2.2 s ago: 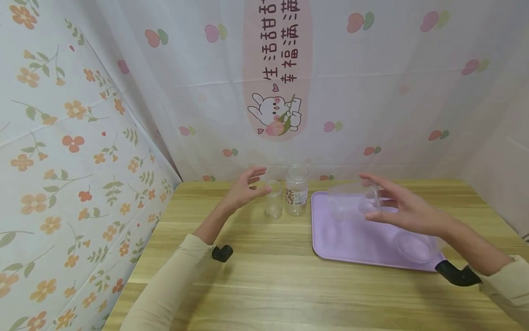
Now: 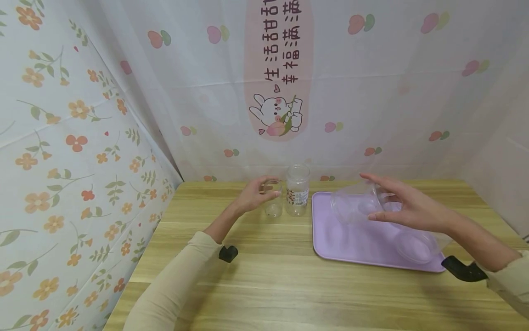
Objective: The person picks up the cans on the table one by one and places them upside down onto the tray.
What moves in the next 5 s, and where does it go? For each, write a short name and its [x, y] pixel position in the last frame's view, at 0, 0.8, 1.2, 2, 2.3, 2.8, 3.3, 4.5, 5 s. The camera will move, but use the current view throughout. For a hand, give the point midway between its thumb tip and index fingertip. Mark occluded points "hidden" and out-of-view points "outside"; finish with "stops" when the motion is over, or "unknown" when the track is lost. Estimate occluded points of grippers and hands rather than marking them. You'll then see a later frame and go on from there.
wide clear plastic can: [357, 204] [358, 203] [360, 205] [361, 214] [362, 216] [364, 219] [367, 223] [374, 229] [374, 230]
right hand: [370, 197] [369, 196] [364, 199] [361, 208] [360, 211] [361, 214] [364, 218] [371, 226] [370, 227]

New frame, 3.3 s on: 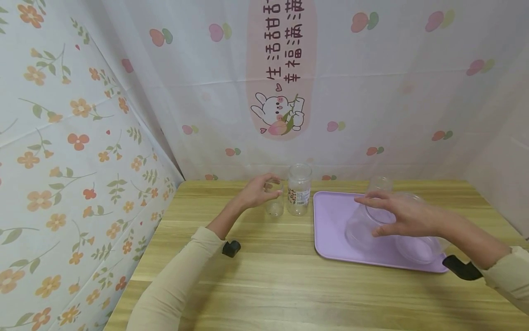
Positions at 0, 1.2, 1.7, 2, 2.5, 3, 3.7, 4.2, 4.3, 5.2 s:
wide clear plastic can: [369, 223] [376, 229] stops
slim clear plastic can: [274, 199] [274, 199] [274, 199] [274, 199] [274, 199] [274, 198] [272, 197] [267, 197] [265, 196] [259, 186]
left hand: [284, 187] [284, 187] [284, 187] [284, 187] [284, 187] [285, 188] [277, 187] [267, 183] [265, 182] [253, 176]
right hand: [366, 218] [373, 227] [372, 228] [373, 229] [374, 230] [373, 231] [368, 216] [374, 207] [376, 206] [384, 191]

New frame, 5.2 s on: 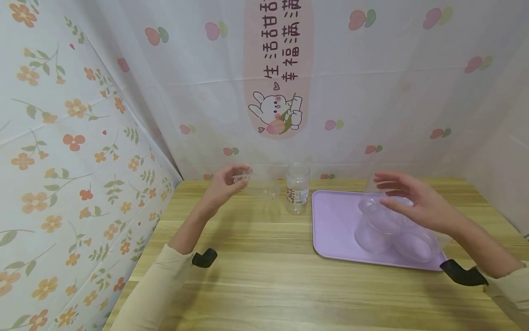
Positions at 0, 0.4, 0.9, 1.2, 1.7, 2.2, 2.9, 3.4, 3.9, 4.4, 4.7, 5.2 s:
slim clear plastic can: [257, 186] [257, 184] [259, 182] [261, 182] [264, 181] [265, 181] [271, 182] [277, 182] [286, 181] [296, 182] [301, 184] [314, 188]
left hand: [251, 176] [249, 176] [248, 175] [248, 175] [250, 174] [251, 175] [256, 175] [262, 175] [269, 174] [279, 175] [284, 176] [296, 180]
right hand: [382, 190] [386, 184] [388, 181] [385, 180] [378, 180] [372, 181] [362, 182] [353, 183] [346, 183] [340, 183] [336, 184] [325, 184]

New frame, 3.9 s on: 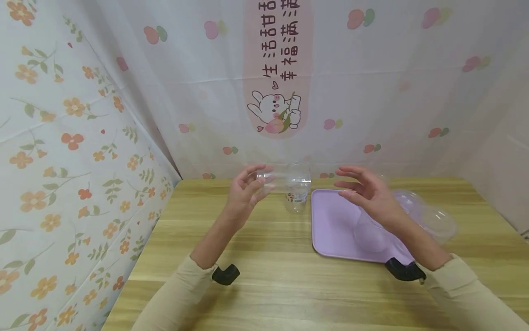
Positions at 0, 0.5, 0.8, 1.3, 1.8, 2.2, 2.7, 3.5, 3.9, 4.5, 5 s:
slim clear plastic can: [284, 180] [295, 181] [300, 183] [312, 187] [313, 190] [313, 190] [317, 188] [330, 184] [335, 184] [341, 190] [342, 194]
left hand: [268, 173] [278, 174] [283, 175] [295, 179] [296, 182] [295, 183] [292, 182] [284, 171] [286, 169] [293, 164] [306, 167]
right hand: [344, 182] [339, 182] [334, 183] [324, 183] [323, 187] [324, 188] [327, 186] [339, 181] [345, 180] [349, 190] [347, 194]

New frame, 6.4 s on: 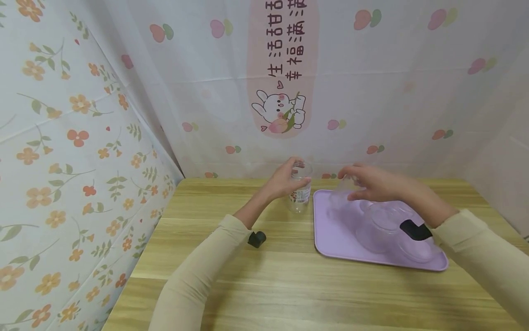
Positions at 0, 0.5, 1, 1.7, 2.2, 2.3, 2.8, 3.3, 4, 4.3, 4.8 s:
tall clear can with label: [301, 188] [301, 188] [301, 188] [301, 188] [300, 188] [300, 188] [300, 188] [296, 189] [287, 192] stops
left hand: [310, 171] [310, 171] [310, 171] [310, 170] [310, 172] [311, 173] [312, 174] [304, 175] [289, 176] [286, 177] [279, 180]
right hand: [347, 191] [348, 192] [347, 195] [344, 195] [343, 195] [343, 195] [343, 195] [342, 185] [354, 181] [360, 182] [370, 183]

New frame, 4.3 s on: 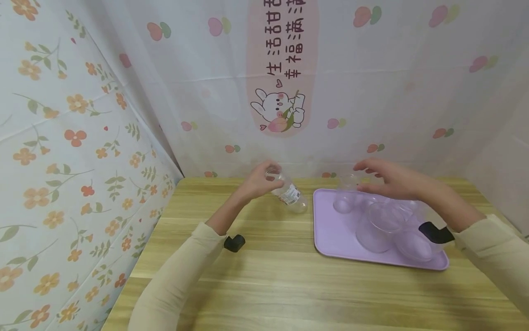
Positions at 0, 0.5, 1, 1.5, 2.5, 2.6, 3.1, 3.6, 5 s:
tall clear can with label: [286, 191] [283, 193] [279, 193] [274, 191] [269, 186] [269, 186] [272, 185] [277, 185] [294, 185]
left hand: [285, 176] [279, 179] [272, 180] [263, 179] [250, 174] [250, 174] [252, 175] [256, 175] [271, 174]
right hand: [359, 181] [369, 182] [376, 186] [386, 193] [407, 190] [407, 188] [399, 183] [389, 181] [373, 177]

